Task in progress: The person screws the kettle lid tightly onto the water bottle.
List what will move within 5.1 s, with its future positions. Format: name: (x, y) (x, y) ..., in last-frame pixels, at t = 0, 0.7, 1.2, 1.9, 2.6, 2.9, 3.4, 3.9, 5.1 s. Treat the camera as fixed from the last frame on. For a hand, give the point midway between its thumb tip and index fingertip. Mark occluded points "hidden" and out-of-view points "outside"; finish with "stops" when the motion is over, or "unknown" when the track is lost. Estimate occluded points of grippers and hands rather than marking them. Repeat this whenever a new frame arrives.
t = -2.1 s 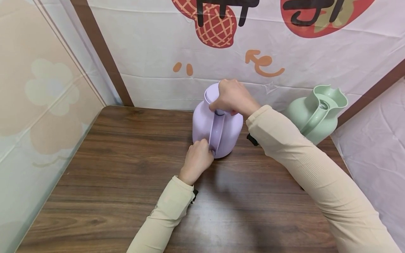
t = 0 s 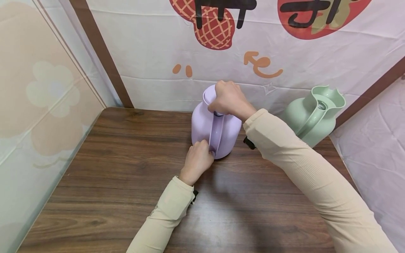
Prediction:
right hand: (207, 105) (207, 105) (207, 105) (207, 106) (208, 107) (209, 106) (210, 110) (213, 112) (235, 162)

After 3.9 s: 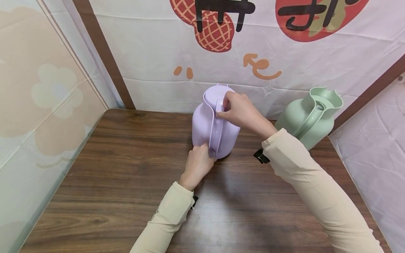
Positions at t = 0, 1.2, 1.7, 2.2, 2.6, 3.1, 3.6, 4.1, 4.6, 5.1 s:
purple thermos jug: (216, 128) (216, 127) (216, 127) (216, 127) (215, 126) (208, 124) (195, 121) (180, 117) (169, 114) (162, 112)
purple jug lid: (219, 97) (220, 97) (220, 97) (220, 97) (218, 96) (210, 94) (195, 90) (178, 86) (164, 82) (155, 80)
left hand: (203, 156) (206, 154) (206, 155) (203, 154) (198, 153) (191, 151) (177, 146) (164, 143) (153, 139) (146, 135)
right hand: (213, 113) (235, 162) (236, 186) (235, 193) (235, 194) (236, 194) (237, 194) (239, 196) stops

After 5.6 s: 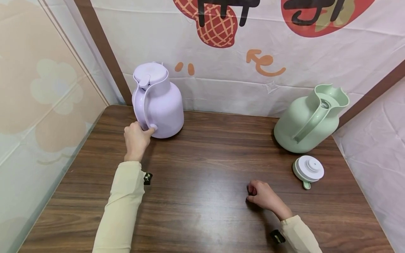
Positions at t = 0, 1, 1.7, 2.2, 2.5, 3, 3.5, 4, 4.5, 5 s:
left hand: (142, 129) (141, 127) (146, 142) (162, 161) (175, 177) (181, 191) (182, 193) stops
right hand: (241, 195) (241, 194) (254, 187) (266, 177) (273, 170) (286, 156) (292, 139) (290, 134) stops

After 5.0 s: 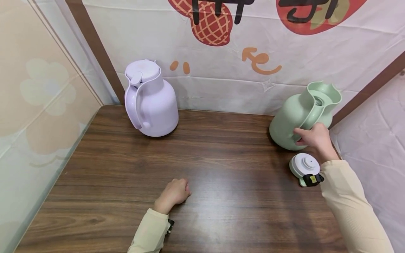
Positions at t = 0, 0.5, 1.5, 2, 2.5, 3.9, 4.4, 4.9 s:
green thermos jug: (303, 117) (301, 117) (280, 116) (268, 115) (262, 115) (240, 114) (234, 113) (231, 114)
right hand: (288, 132) (287, 131) (269, 133) (258, 132) (249, 133) (230, 134) (225, 133) (220, 134)

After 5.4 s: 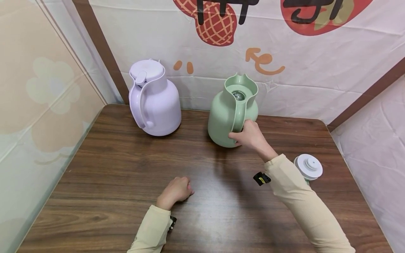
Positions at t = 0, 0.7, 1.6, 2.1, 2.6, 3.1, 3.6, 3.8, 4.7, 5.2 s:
left hand: (183, 191) (190, 178) (212, 152) (222, 142) (226, 140) stops
right hand: (224, 134) (223, 137) (237, 147) (245, 154) (255, 155) (267, 154) (281, 157) (287, 159) (296, 161) (295, 161)

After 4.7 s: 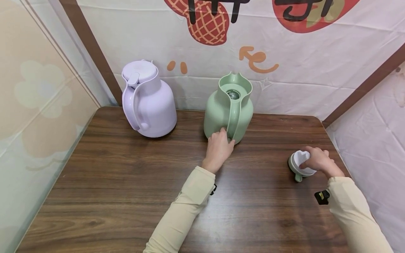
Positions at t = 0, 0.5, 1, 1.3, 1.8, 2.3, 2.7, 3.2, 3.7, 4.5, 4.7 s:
green and white jug lid: (302, 163) (302, 163) (302, 163) (302, 164) (299, 165) (296, 161) (297, 154) (295, 143) (295, 125) (287, 101) (285, 94)
right hand: (291, 158) (290, 159) (291, 160) (290, 160) (287, 160) (286, 157) (287, 150) (288, 139) (290, 123) (283, 99) (281, 90)

